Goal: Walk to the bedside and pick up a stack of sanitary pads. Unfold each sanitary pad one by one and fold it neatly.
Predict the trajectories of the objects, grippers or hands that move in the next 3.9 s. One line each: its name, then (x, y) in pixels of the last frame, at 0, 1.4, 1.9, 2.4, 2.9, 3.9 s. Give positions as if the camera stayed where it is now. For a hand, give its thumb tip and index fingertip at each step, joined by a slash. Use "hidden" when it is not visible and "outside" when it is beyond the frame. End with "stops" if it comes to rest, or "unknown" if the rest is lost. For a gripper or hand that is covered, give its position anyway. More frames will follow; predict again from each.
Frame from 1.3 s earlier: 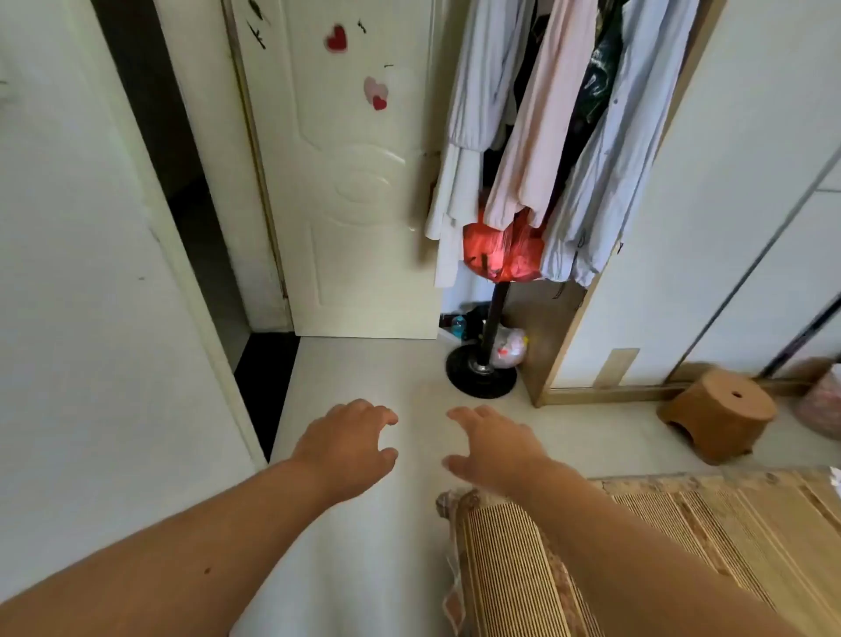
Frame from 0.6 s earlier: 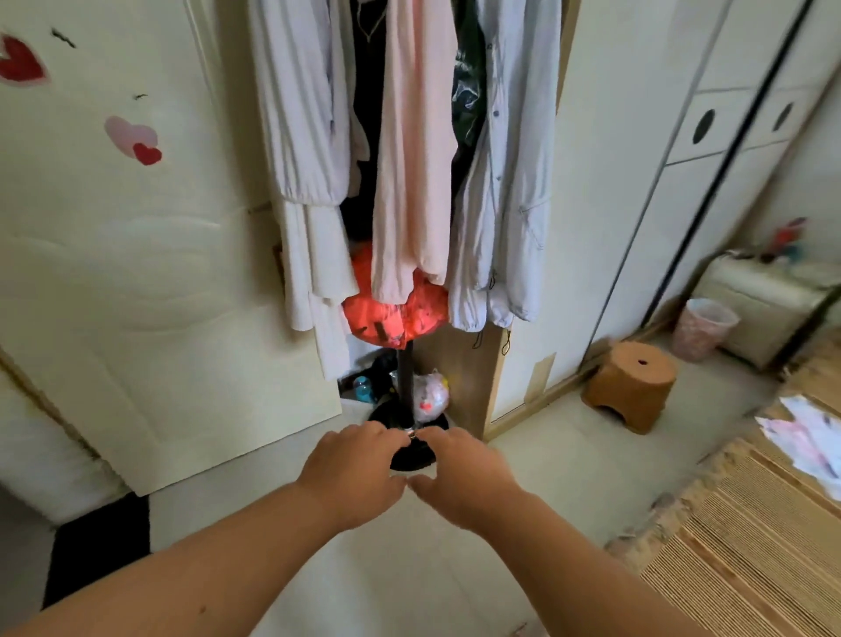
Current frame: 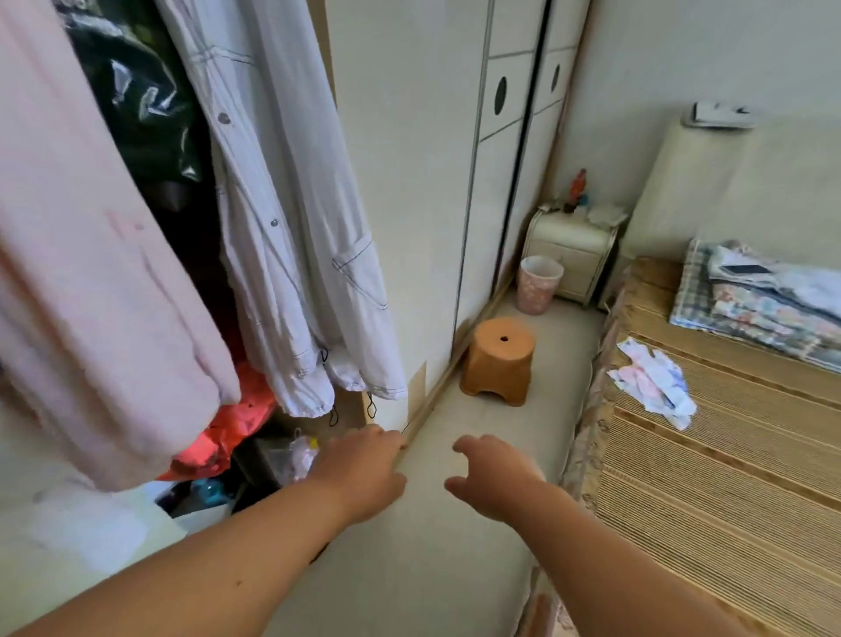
left hand: (405, 471)/(406, 440) (704, 262)/(717, 260) (776, 257)/(801, 259) (760, 280)/(785, 288) (751, 315)/(774, 325) (665, 337)/(686, 339)
right hand: (446, 475)/(451, 442) (713, 283)/(730, 281) (785, 282)/(830, 278) (759, 298)/(787, 307) (741, 326)/(766, 337) (667, 343)/(686, 344)

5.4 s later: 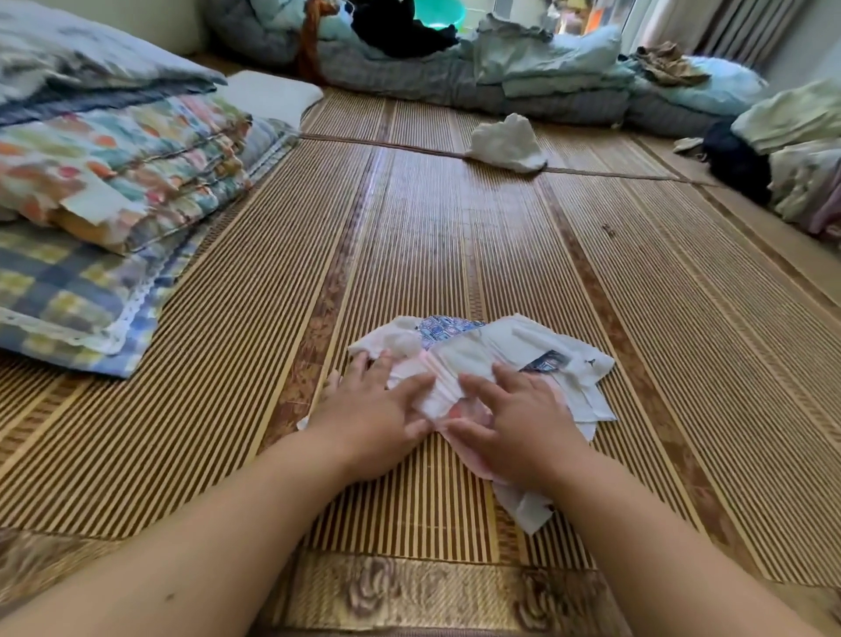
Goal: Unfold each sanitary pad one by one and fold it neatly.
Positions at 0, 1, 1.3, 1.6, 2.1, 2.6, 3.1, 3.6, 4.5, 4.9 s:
pink floral pad with white wings: (453, 368) (486, 346) (497, 361) (467, 391) (478, 411) stops
left hand: (435, 415)/(432, 365) (419, 351)/(408, 362) (398, 343)/(395, 348) (383, 369)/(380, 378) (365, 389)/(368, 367) (374, 397)/(369, 386) (370, 418)/(390, 408) (358, 401)/(355, 399) (445, 400)/(456, 392) (393, 397)/(388, 376)
right hand: (447, 416)/(460, 366) (559, 292)/(554, 317) (596, 305)/(582, 310) (546, 378)/(563, 380) (577, 382)/(589, 376) (567, 373)/(573, 350) (577, 375)/(582, 354) (560, 381)/(564, 353) (506, 384)/(492, 368) (533, 412)/(549, 390)

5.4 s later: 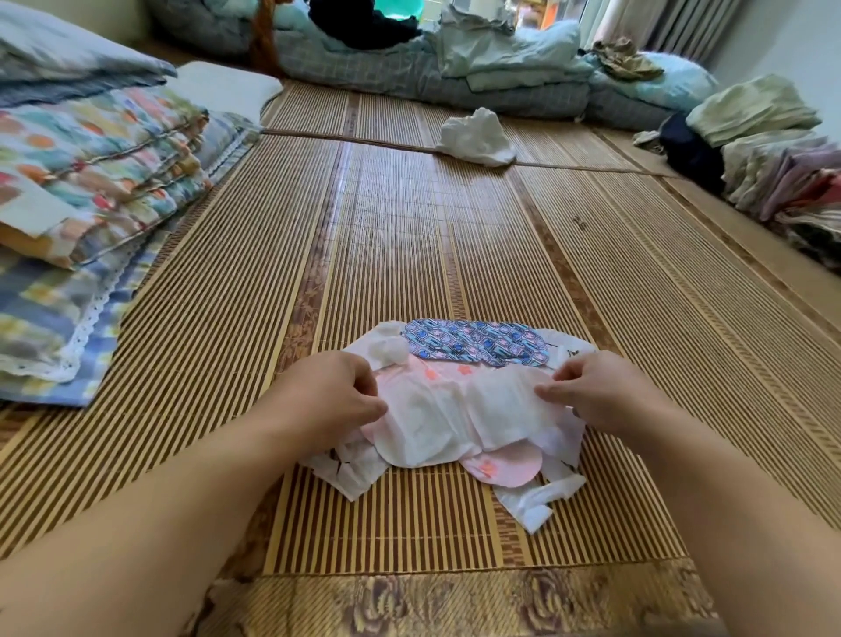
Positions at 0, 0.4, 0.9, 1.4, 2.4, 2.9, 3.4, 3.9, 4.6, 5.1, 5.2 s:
pink floral pad with white wings: (463, 411) (463, 413) (478, 415) (479, 418) (478, 375) (614, 382) (654, 443) stops
blue patterned pad with white wings: (474, 341) (474, 341) (474, 341) (474, 341) (474, 341) (474, 341) (474, 341) (466, 338) (455, 341) (455, 416) (451, 415)
left hand: (381, 400)/(374, 406) (403, 363)/(394, 356) (455, 382)/(449, 377) (386, 439)/(374, 409) (452, 358)/(451, 351) (432, 411)/(433, 361) (430, 410)/(421, 349) (407, 358)/(399, 319) (426, 374)/(411, 255) (421, 379)/(415, 380) (402, 383)/(396, 386)
right hand: (531, 388)/(549, 399) (526, 389)/(540, 397) (528, 396)/(544, 404) (529, 399)/(543, 408) (440, 387)/(445, 364) (590, 346)/(590, 334) (607, 375)/(615, 331) (454, 358)/(460, 342) (464, 323)/(473, 342) (517, 463)/(497, 425) (526, 437)/(524, 429)

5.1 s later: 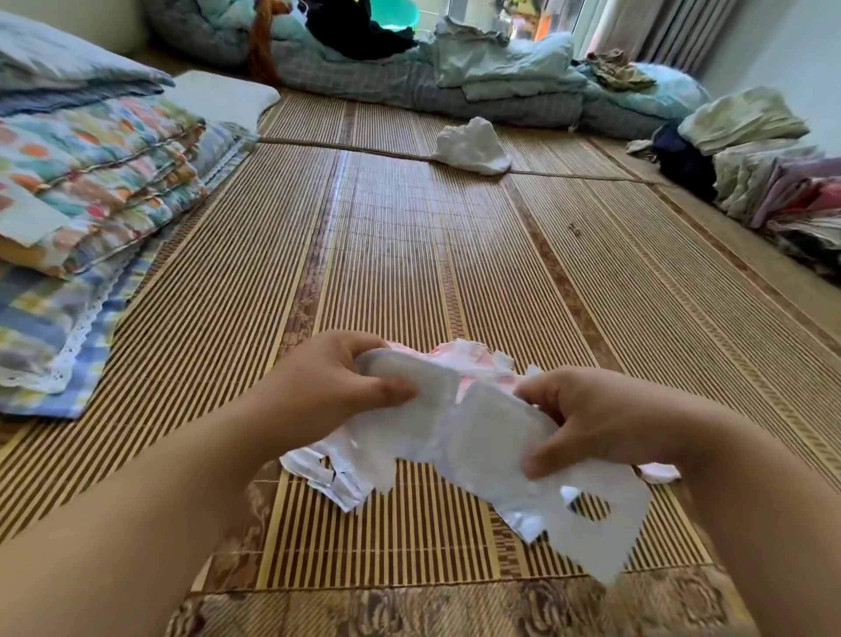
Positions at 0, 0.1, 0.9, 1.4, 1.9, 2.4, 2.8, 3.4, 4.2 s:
blue patterned pad with white wings: (453, 427) (450, 426) (439, 410) (431, 412) (436, 406) (438, 408) (441, 408) (442, 366) (414, 398)
left hand: (419, 390)/(413, 391) (400, 393)/(394, 397) (307, 394)/(301, 405) (401, 385)/(401, 382) (433, 363)/(437, 373) (384, 394)/(362, 367) (378, 412)/(356, 374) (398, 349)/(405, 330) (415, 337)/(410, 319)
right hand: (516, 474)/(495, 436) (524, 448)/(523, 440) (571, 368)/(570, 374) (470, 383)/(474, 390) (464, 377)/(452, 379) (491, 406)/(499, 384) (486, 412)/(505, 415) (496, 338)/(498, 360) (419, 375)/(400, 357)

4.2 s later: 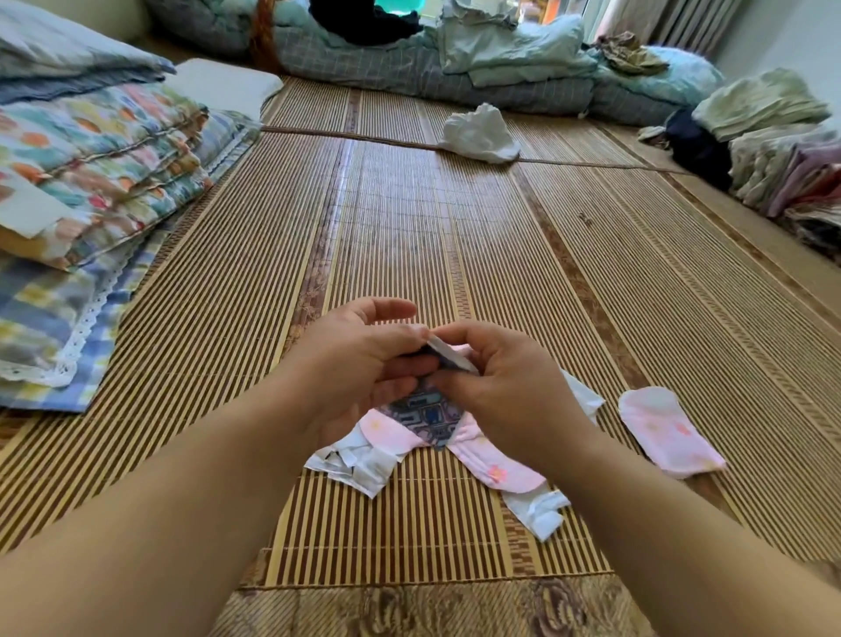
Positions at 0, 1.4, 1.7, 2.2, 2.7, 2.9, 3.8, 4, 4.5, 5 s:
blue patterned pad with white wings: (431, 394) (683, 421) stops
pink floral pad with white wings: (390, 431) (390, 431) (390, 431) (396, 392) (397, 378) (381, 343) (447, 425) (450, 418) (439, 400) (438, 402)
left hand: (427, 329)/(421, 311) (399, 450)/(403, 409) (384, 514)/(402, 441) (374, 391)/(384, 397) (369, 344)/(378, 367) (316, 289)/(335, 288) (327, 381)/(319, 364) (316, 375)/(313, 378) (302, 366)/(305, 380) (303, 356)/(302, 378)
right hand: (431, 368)/(412, 350) (469, 397)/(461, 364) (419, 444)/(402, 411) (404, 452)/(400, 407) (427, 389)/(416, 371) (462, 355)/(458, 363) (546, 396)/(554, 404) (548, 370)/(546, 380) (547, 386)/(544, 367) (573, 372)/(575, 363)

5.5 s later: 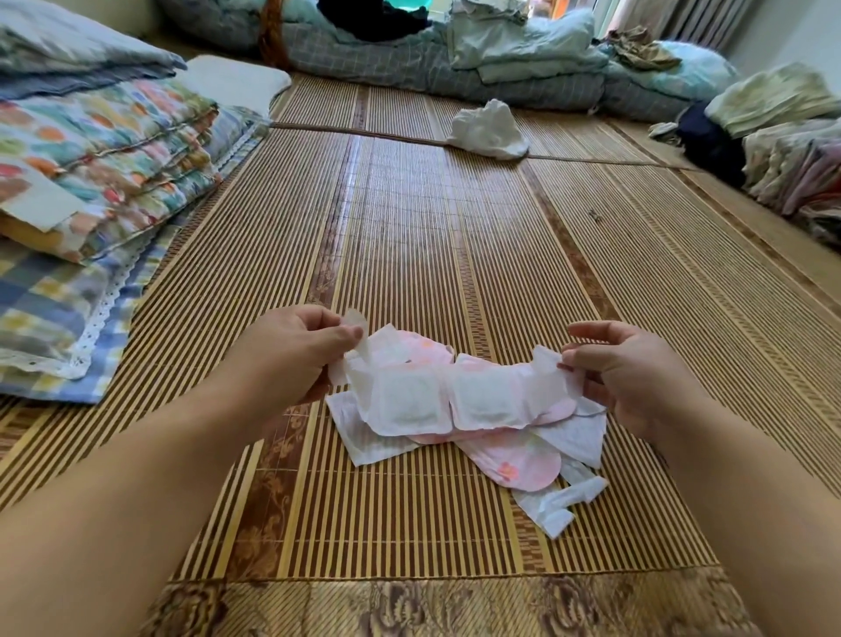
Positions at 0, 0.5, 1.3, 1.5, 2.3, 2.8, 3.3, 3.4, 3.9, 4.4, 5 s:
pink floral pad with white wings: (448, 397) (451, 402) (448, 397) (448, 397) (453, 387) (456, 377) (450, 368) (448, 374) (451, 361) (458, 362) (684, 405)
left hand: (358, 326)/(361, 344) (453, 336)/(454, 365) (386, 401)/(367, 376) (384, 400)/(365, 377) (380, 409)/(395, 356) (404, 351)/(391, 366) (431, 348)/(430, 351) (436, 343)/(438, 347) (432, 334)/(454, 343) (436, 353)/(444, 377) (415, 370)/(407, 344)
right hand: (561, 357)/(563, 330) (483, 352)/(470, 352) (505, 404)/(525, 409) (504, 401)/(522, 409) (524, 354)/(543, 366) (521, 355)/(532, 334) (459, 346)/(460, 348) (440, 348)/(440, 354) (434, 390)/(418, 313) (463, 369)/(459, 316) (693, 410)/(686, 393)

